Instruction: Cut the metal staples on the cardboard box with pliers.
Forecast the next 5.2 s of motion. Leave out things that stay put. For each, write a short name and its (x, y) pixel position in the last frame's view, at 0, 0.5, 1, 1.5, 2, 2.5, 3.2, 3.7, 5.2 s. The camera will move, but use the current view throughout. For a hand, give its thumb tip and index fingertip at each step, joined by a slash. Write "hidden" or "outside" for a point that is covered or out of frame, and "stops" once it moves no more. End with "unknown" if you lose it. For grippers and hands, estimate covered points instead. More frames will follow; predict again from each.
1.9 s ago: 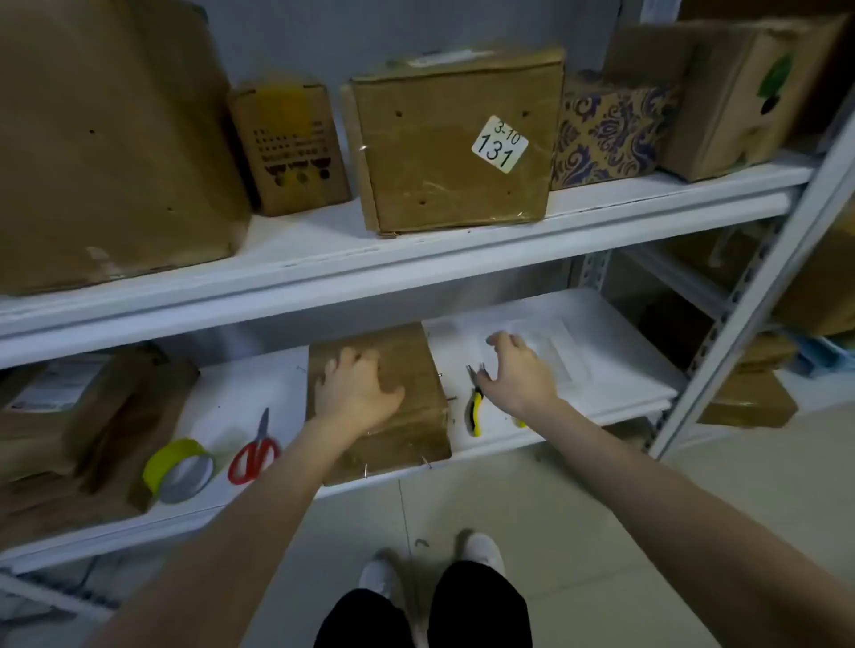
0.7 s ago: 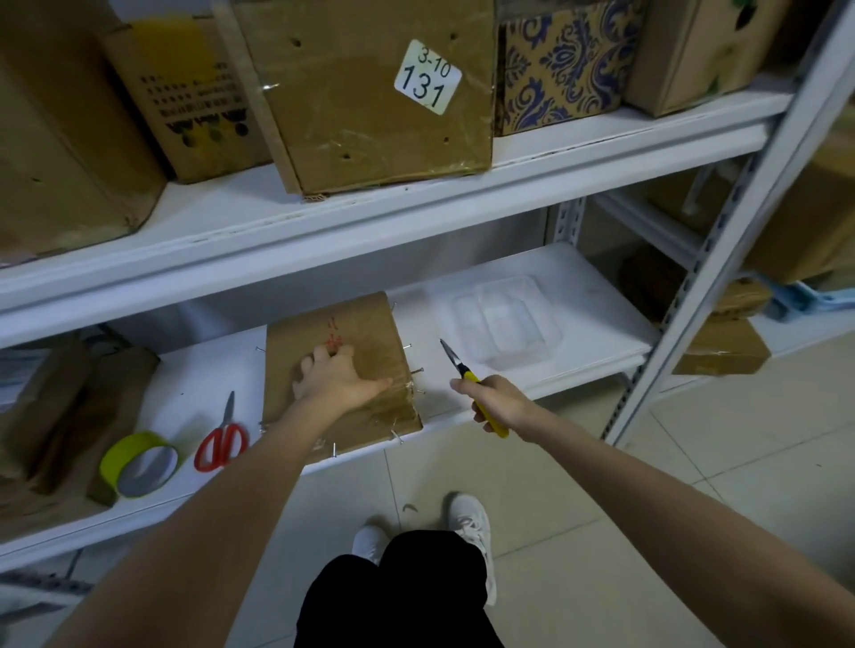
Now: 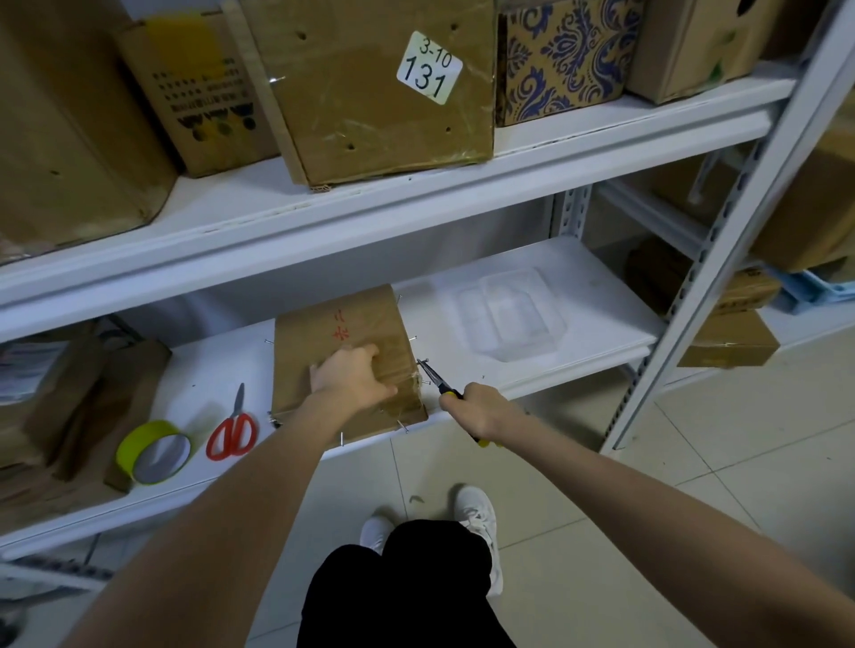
yellow-handled needle-nose pliers: (452, 395) (452, 402) (459, 389) (500, 355) (523, 330) (499, 340) (450, 407) (454, 414) (456, 407)
metal nail: (421, 362) (424, 363) (428, 361) (473, 330) hidden hidden (517, 337) stops
left hand: (396, 386)/(378, 350) (396, 387)/(377, 354) (397, 386)/(379, 350) (394, 386)/(379, 356) (394, 386)/(381, 353) (408, 377)/(380, 350) (399, 390)/(410, 332) (400, 392)/(411, 334) (415, 369)/(394, 340)
right hand: (446, 396)/(468, 415) (443, 397)/(454, 413) (450, 389)/(470, 404) (496, 360)/(519, 378) (519, 336)/(534, 347) (498, 346)/(515, 352) (434, 395)/(442, 413) (439, 403)/(447, 420) (443, 392)/(454, 409)

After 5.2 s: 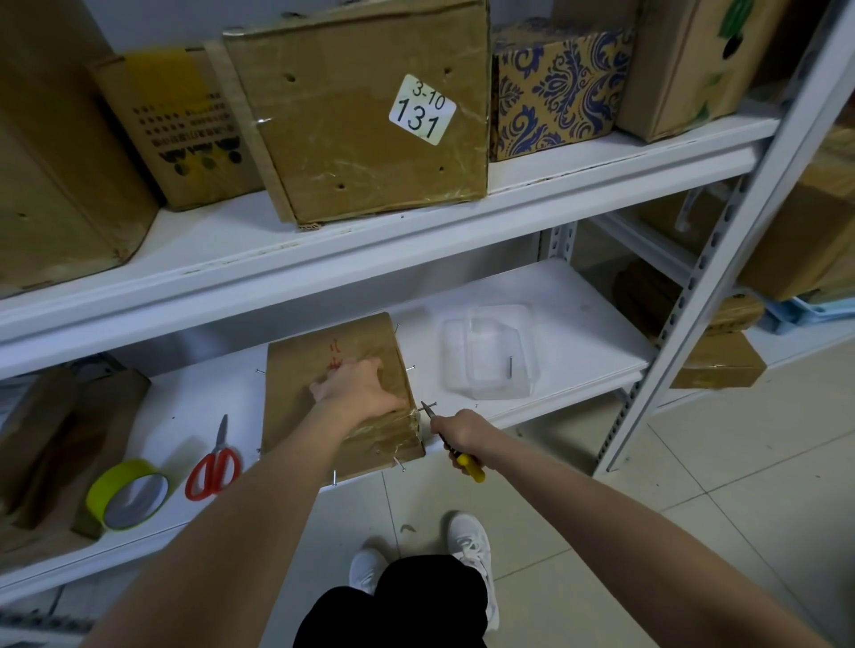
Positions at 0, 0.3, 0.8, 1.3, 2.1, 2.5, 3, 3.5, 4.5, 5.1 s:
yellow-handled needle-nose pliers: (450, 441) (493, 386) (485, 354) (428, 363) (418, 362) (456, 352) (514, 357) (453, 393) (426, 399) (425, 391)
metal nail: (427, 406) (468, 354) hidden hidden hidden hidden hidden hidden hidden hidden
metal nail: (395, 327) (395, 327) (395, 327) (395, 327) (398, 332) (438, 314) (493, 345) hidden hidden hidden
left hand: (407, 402)/(385, 371) (409, 405)/(388, 379) (416, 381)/(383, 364) (406, 388)/(379, 362) (407, 388)/(380, 362) (403, 389)/(381, 361) (408, 388)/(383, 363) (419, 390)/(379, 352) (390, 434)/(383, 373) (385, 442)/(382, 380)
right hand: (436, 425)/(448, 443) (479, 377)/(496, 397) (480, 358)/(499, 376) (414, 351)/(430, 369) (408, 350)/(412, 364) (444, 331)/(451, 351) (505, 351)/(522, 371) (435, 380)/(446, 396) (414, 378)/(413, 397) (419, 385)/(429, 403)

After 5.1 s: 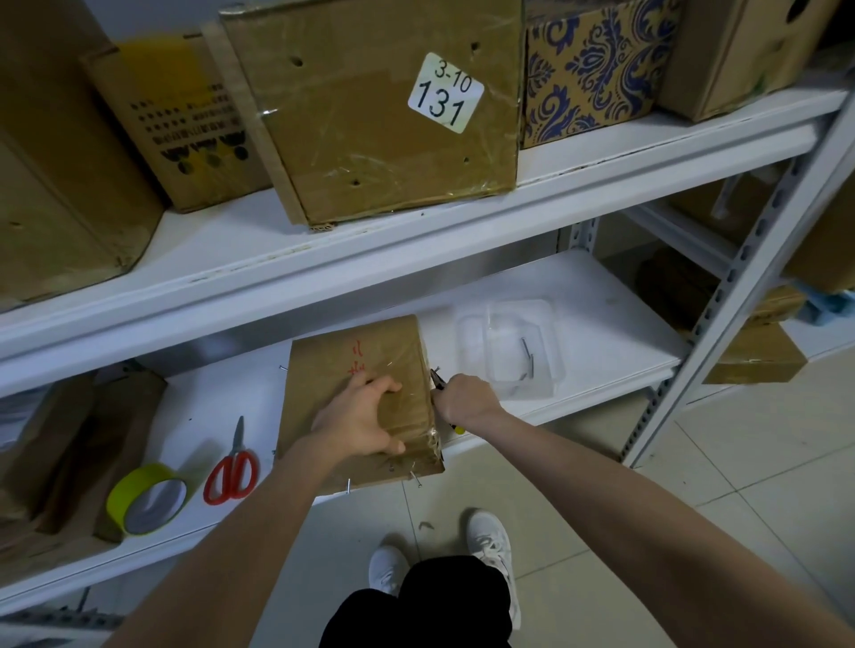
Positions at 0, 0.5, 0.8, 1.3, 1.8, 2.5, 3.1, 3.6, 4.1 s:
small cardboard box with red lettering: (358, 401) (359, 402) (359, 403) (358, 404) (362, 402) (348, 416) (356, 399) stops
yellow-handled needle-nose pliers: (444, 393) (448, 399) (455, 404) (518, 356) (463, 392) (457, 415) (461, 428) (450, 404) (454, 399)
metal nail: (434, 370) (439, 374) (441, 377) (505, 337) hidden hidden hidden hidden hidden
left hand: (405, 449)/(400, 383) (404, 450)/(399, 383) (405, 449)/(400, 384) (407, 447)/(395, 381) (328, 422)/(288, 414) (304, 458)/(314, 411) (411, 443)/(367, 390) (399, 430)/(396, 378) (401, 432)/(397, 379)
right hand: (438, 387)/(448, 405) (446, 393)/(452, 419) (449, 392)/(455, 414) (511, 357)/(526, 374) (449, 373)/(455, 395) (441, 388)/(445, 415) (448, 403)/(456, 428) (435, 382)/(449, 406) (441, 376)/(444, 394)

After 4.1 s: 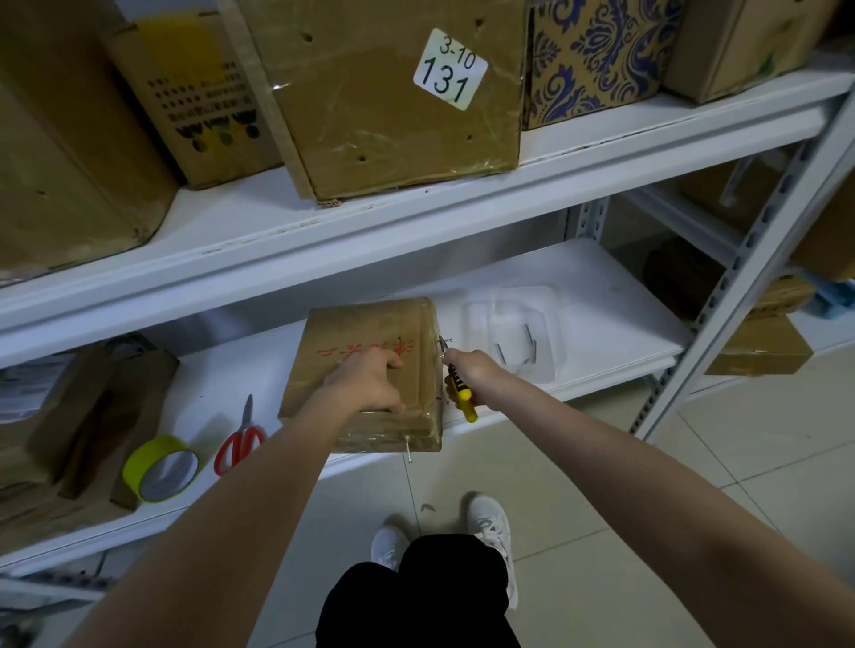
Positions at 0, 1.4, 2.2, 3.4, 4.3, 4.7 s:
yellow-handled needle-nose pliers: (456, 379) (470, 393) (457, 385) (459, 384) (524, 347) (487, 397)
left hand: (403, 410)/(401, 359) (402, 412)/(393, 353) (401, 408)/(397, 359) (398, 410)/(392, 364) (409, 425)/(395, 363) (418, 422)/(396, 362)
right hand: (444, 357)/(447, 374) (455, 377)/(459, 391) (446, 361)/(448, 385) (450, 368)/(450, 383) (514, 346)/(535, 359) (475, 392)/(480, 400)

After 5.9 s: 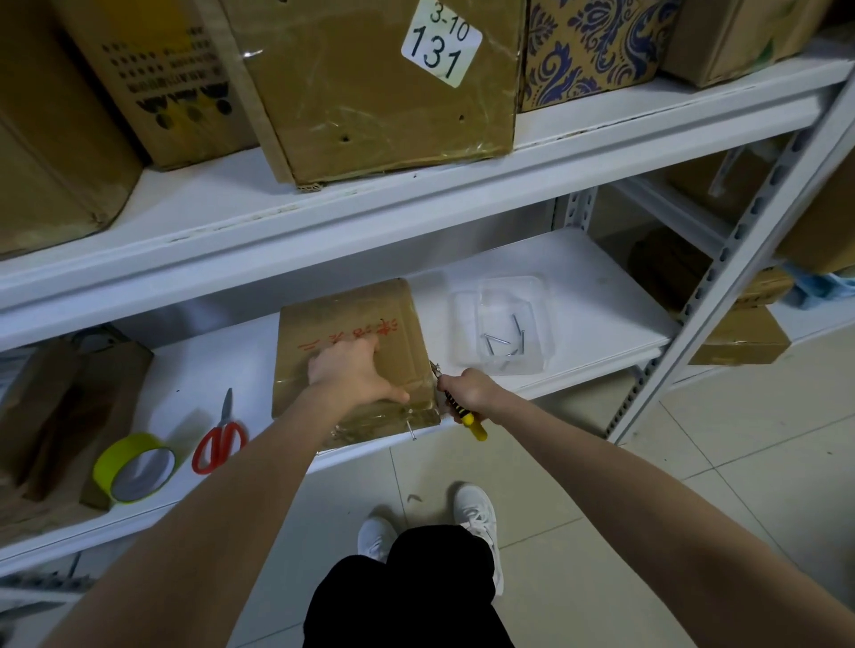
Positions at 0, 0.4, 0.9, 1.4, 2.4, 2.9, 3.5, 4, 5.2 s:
yellow-handled needle-nose pliers: (457, 404) (462, 401) (460, 414) (492, 379) (478, 398) (461, 428) (472, 421) (457, 414) (515, 351)
metal nail: (436, 370) (437, 370) (438, 373) (468, 338) hidden hidden hidden hidden hidden
left hand: (412, 395)/(378, 346) (411, 396)/(378, 350) (411, 397)/(379, 349) (411, 398)/(381, 351) (377, 374)/(344, 334) (334, 416)/(306, 392) (352, 399)/(362, 365) (348, 400)/(364, 367) (373, 397)/(365, 367)
right hand: (437, 381)/(447, 404) (449, 383)/(452, 400) (446, 390)/(454, 410) (473, 362)/(483, 380) (459, 384)/(467, 397) (442, 407)/(446, 422) (453, 406)/(458, 421) (443, 396)/(441, 414) (506, 344)/(520, 369)

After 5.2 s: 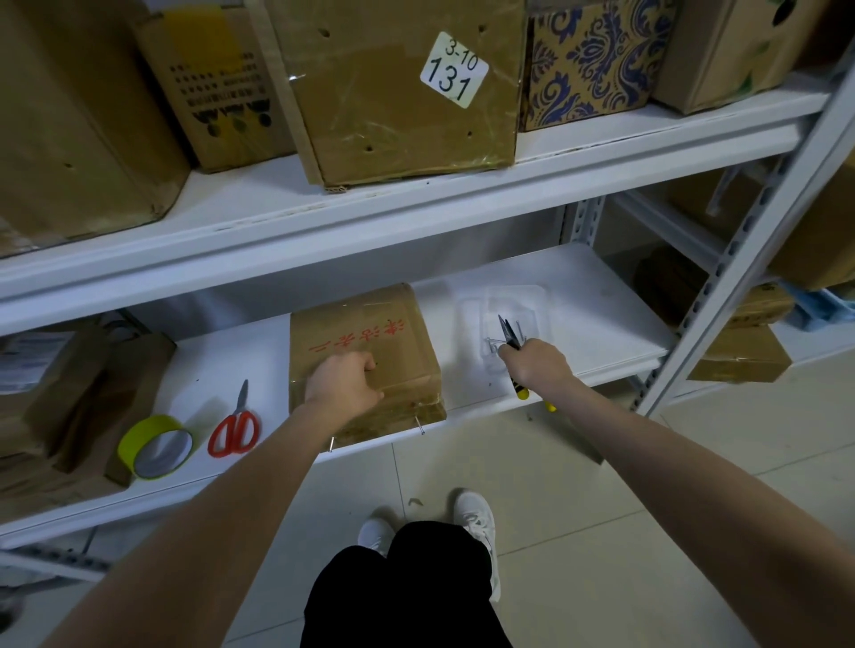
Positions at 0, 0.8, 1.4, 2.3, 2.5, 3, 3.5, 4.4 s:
small cardboard box with red lettering: (363, 362) (366, 374) (386, 369) (390, 368) (390, 368) (392, 366) (391, 366) (386, 360)
yellow-handled needle-nose pliers: (516, 351) (457, 401) (479, 418) (480, 376) (484, 383) (488, 389) (499, 388) (491, 405)
metal nail: hidden hidden hidden (471, 342) (475, 341) (481, 342) (500, 344) hidden
left hand: (380, 389)/(374, 361) (344, 398)/(328, 395) (392, 437)/(393, 365) (427, 420)/(409, 367) (427, 418)/(409, 368) (425, 423)/(408, 368) (425, 420)/(408, 368) (429, 405)/(405, 361)
right hand: (508, 345)/(520, 369) (446, 375)/(443, 394) (469, 400)/(471, 418) (478, 362)/(475, 371) (475, 360)/(475, 378) (477, 361)/(478, 382) (492, 360)/(489, 379) (472, 384)/(479, 400)

